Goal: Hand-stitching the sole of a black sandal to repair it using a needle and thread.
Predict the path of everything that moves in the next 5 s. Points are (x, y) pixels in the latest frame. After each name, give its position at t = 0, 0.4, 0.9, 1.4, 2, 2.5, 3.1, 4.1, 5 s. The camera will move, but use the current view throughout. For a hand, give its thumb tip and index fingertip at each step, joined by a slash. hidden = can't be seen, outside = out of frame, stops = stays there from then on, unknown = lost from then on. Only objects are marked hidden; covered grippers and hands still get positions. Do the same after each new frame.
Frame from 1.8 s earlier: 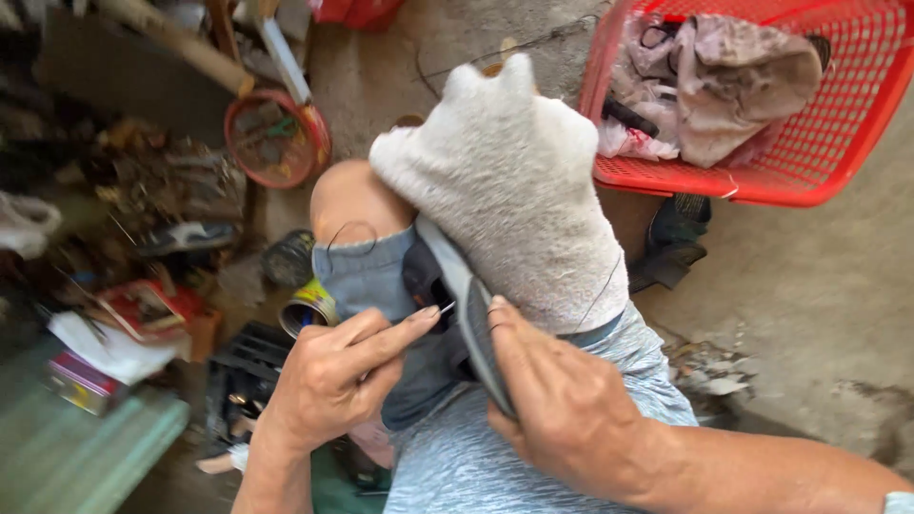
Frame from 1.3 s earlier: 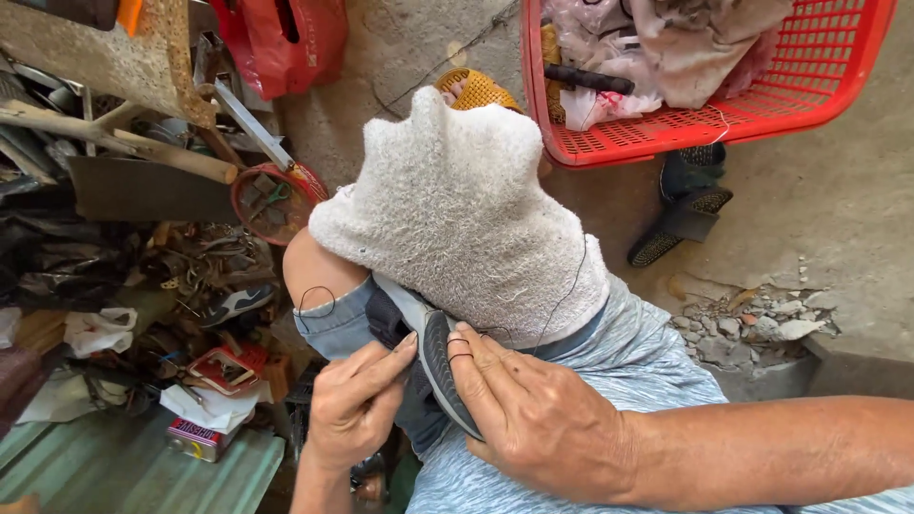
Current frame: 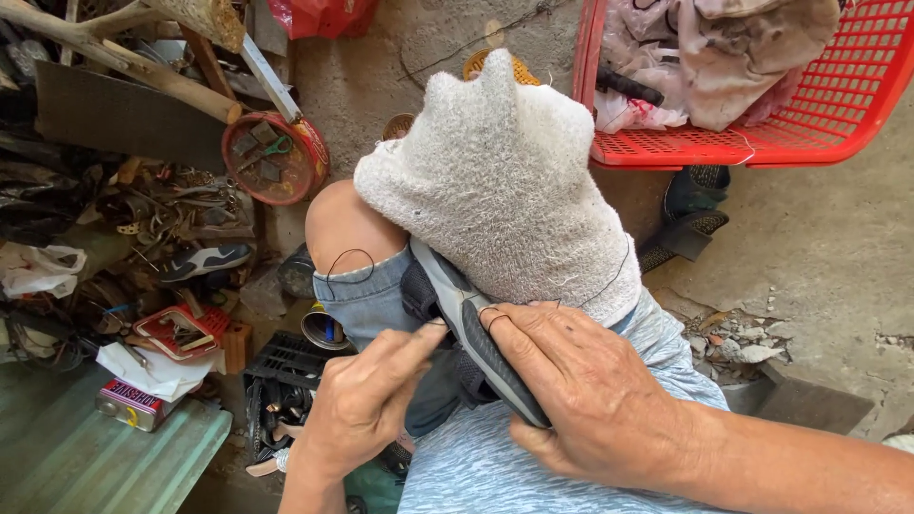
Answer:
black sandal with grey sole: (464, 326) (467, 318) (469, 314) (468, 320) (458, 346) (456, 346) (441, 354) (448, 332) (484, 299)
stitching awl needle: (433, 326) (416, 336) (416, 325) (426, 322) (425, 338) (433, 337) (398, 343) (419, 377) (449, 360)
black thread: (350, 264) (350, 264) (350, 264) (350, 264) (350, 264) (473, 299) (463, 313) (341, 275) (454, 319)
left hand: (420, 358)/(438, 325) (420, 339)/(449, 321) (419, 325)/(455, 308) (434, 330)/(452, 315) (423, 356)/(428, 339) (441, 352)/(431, 331) (412, 350)/(367, 378) (433, 364)/(435, 360) (463, 357)/(454, 363)
right hand: (517, 418)/(487, 319) (525, 407)/(492, 314) (525, 397)/(493, 307) (521, 397)/(489, 315) (502, 319)/(498, 289) (504, 325)/(486, 302) (495, 326)/(463, 306) (489, 395)/(496, 307) (535, 331)/(564, 296)

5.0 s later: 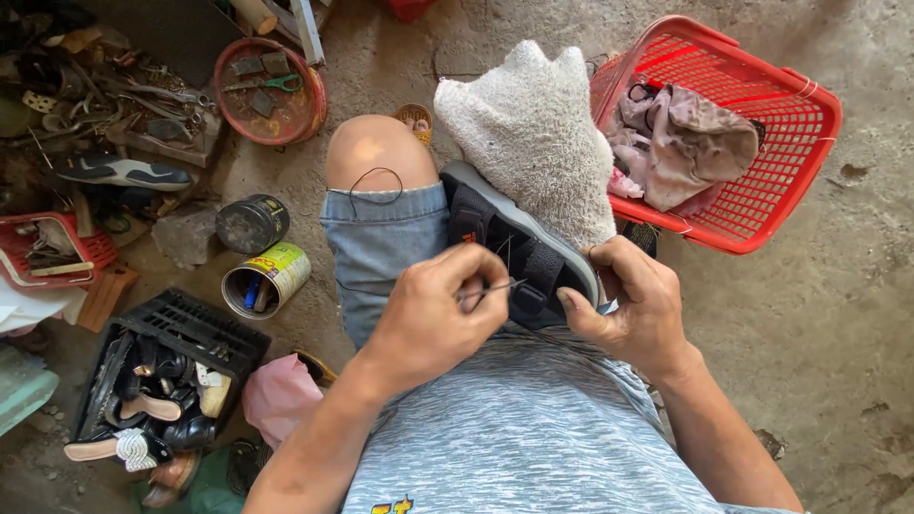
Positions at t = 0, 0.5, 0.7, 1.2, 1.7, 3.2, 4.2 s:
black sandal with grey sole: (521, 250) (525, 248) (521, 245) (506, 252) (519, 251) (545, 235) (609, 212)
stitching awl needle: (488, 290) (127, 398) (194, 387) (463, 340) (508, 330) (529, 266) (495, 252)
black thread: (500, 254) (496, 249) (407, 290) (589, 239) hidden (419, 222) (419, 222)
left hand: (503, 289)/(493, 293) (134, 399)/(115, 401) (307, 315)/(293, 299) (480, 306)/(491, 275) (510, 298)/(530, 260) (507, 296)/(544, 253) (476, 278)/(506, 257)
right hand: (559, 290)/(587, 267) (578, 286)/(593, 261) (569, 293)/(588, 262) (626, 242)/(648, 249) (629, 309)/(618, 261) (603, 280)/(607, 254) (585, 286)/(573, 252)

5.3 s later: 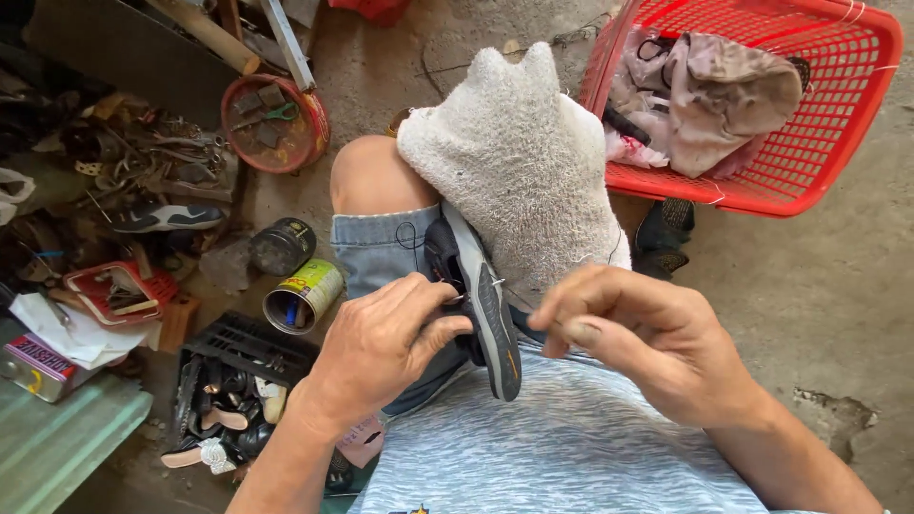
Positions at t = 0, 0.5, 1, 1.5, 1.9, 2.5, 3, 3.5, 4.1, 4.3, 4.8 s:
black sandal with grey sole: (476, 297) (465, 300) (446, 325) (446, 325) (501, 275) (504, 269) (507, 272) (500, 274) (473, 267) (489, 268) (515, 277)
stitching awl needle: (457, 298) (447, 308) (351, 351) (387, 329) (450, 318) (501, 303) (477, 316) (453, 328) (473, 374) (480, 356) (490, 325)
black thread: (521, 300) (496, 289) (485, 309) (436, 304) (476, 283) (394, 252) (504, 272) (488, 273) (617, 263) (561, 314) (586, 278)
left hand: (468, 328)/(450, 302) (470, 331)/(427, 326) (370, 360)/(344, 369) (395, 339)/(390, 356) (436, 316)/(439, 333) (480, 278)/(488, 271) (283, 406)/(296, 396) (447, 316)/(418, 272) (473, 331)/(487, 305) (493, 319)/(504, 292) (477, 344)/(468, 297)
right hand: (572, 330)/(560, 334) (520, 318)/(508, 267) (526, 316)/(507, 299) (556, 492)/(545, 442) (569, 319)/(572, 290) (572, 310)/(571, 295) (577, 303)/(600, 310) (555, 325)/(582, 295) (674, 231)/(723, 219) (667, 222)/(705, 226) (570, 323)/(575, 287)

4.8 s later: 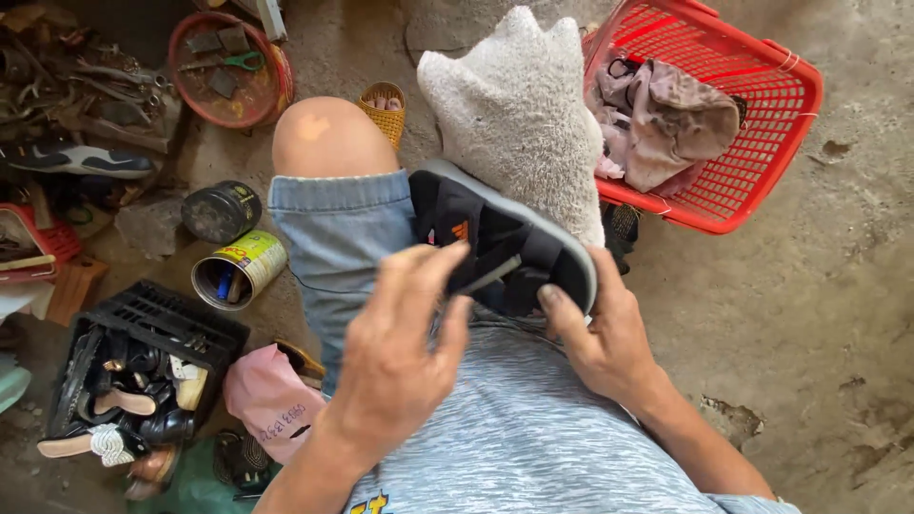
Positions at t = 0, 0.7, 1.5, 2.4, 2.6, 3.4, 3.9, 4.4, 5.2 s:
black sandal with grey sole: (501, 243) (525, 232) (510, 218) (563, 225) (564, 220) (566, 219) (521, 229) (487, 249) (493, 247)
stitching awl needle: (483, 280) (503, 268) (504, 249) hidden hidden hidden (473, 239) (412, 263) (443, 265)
black thread: (536, 285) (554, 259) stops
left hand: (465, 300)/(464, 248) (502, 182)/(483, 193) (437, 294)/(480, 244) (483, 216)/(481, 224) (491, 207)/(490, 215) (496, 207)/(488, 216) (473, 257)/(510, 216) (398, 276)/(419, 255) (433, 299)/(461, 258)
right hand: (548, 295)/(553, 263) (575, 265)/(574, 202) (606, 223)/(595, 183) (622, 217)/(598, 173) (626, 212)/(595, 169) (620, 208)/(596, 164) (579, 255)/(573, 239) (482, 316)/(499, 260) (501, 325)/(507, 267)

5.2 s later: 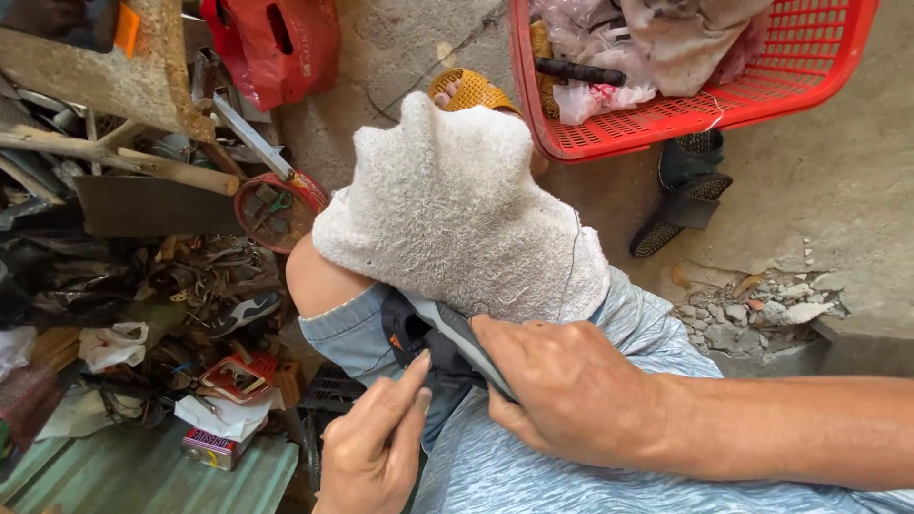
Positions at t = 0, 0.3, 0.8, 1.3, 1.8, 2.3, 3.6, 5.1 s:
black sandal with grey sole: (443, 340) (432, 332) (432, 327) (432, 350) (434, 381) (412, 385) (431, 345) (387, 360)
stitching awl needle: (417, 364) (405, 368) (403, 368) (402, 367) (401, 366) (399, 375) (425, 347) (393, 359)
black thread: (571, 264) (571, 264) (571, 264) (571, 264) (484, 240) (489, 231) (489, 231) (449, 308)
left hand: (424, 394)/(427, 354) (408, 375)/(423, 345) (419, 366)/(426, 336) (412, 374)/(419, 350) (398, 400)/(418, 373) (411, 395)/(396, 402) (420, 372)/(425, 345) (406, 380)/(395, 364)
right hand: (496, 392)/(479, 337) (494, 344)/(468, 313) (490, 343)/(469, 305) (474, 406)/(455, 335) (511, 356)/(507, 315) (424, 434)/(437, 352) (478, 396)/(465, 326) (454, 359)/(393, 364)

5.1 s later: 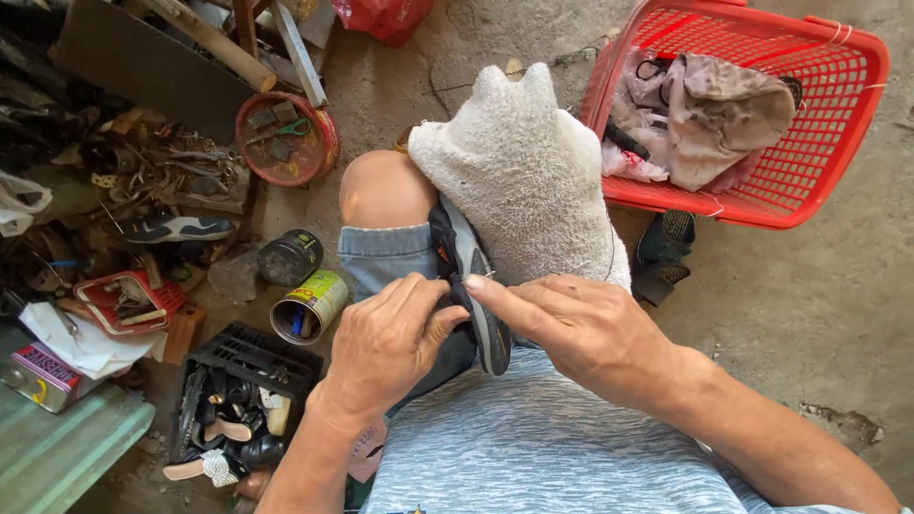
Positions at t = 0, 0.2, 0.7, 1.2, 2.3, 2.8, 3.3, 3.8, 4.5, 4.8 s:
black sandal with grey sole: (468, 283) (471, 286) (465, 303) (465, 303) (455, 250) (488, 279) (510, 307) (510, 277) (505, 278) (513, 275)
stitching awl needle: (451, 293) (433, 309) (375, 363) (407, 343) hidden hidden hidden (535, 347) (506, 295) (519, 309)
black thread: (493, 274) (493, 290) (479, 294) (449, 304) hidden hidden hidden hidden hidden hidden
left hand: (465, 314)/(443, 301) (461, 319)/(413, 336) (383, 379)/(354, 400) (426, 356)/(392, 373) unknown
right hand: (534, 302)/(484, 284) (513, 303)/(492, 262) (519, 301)/(502, 289) (574, 337)/(568, 294) (488, 331)/(455, 307) (557, 336)/(518, 296) (565, 351)/(544, 290) (555, 360)/(580, 247) (536, 347)/(571, 238) (541, 346)/(573, 234)

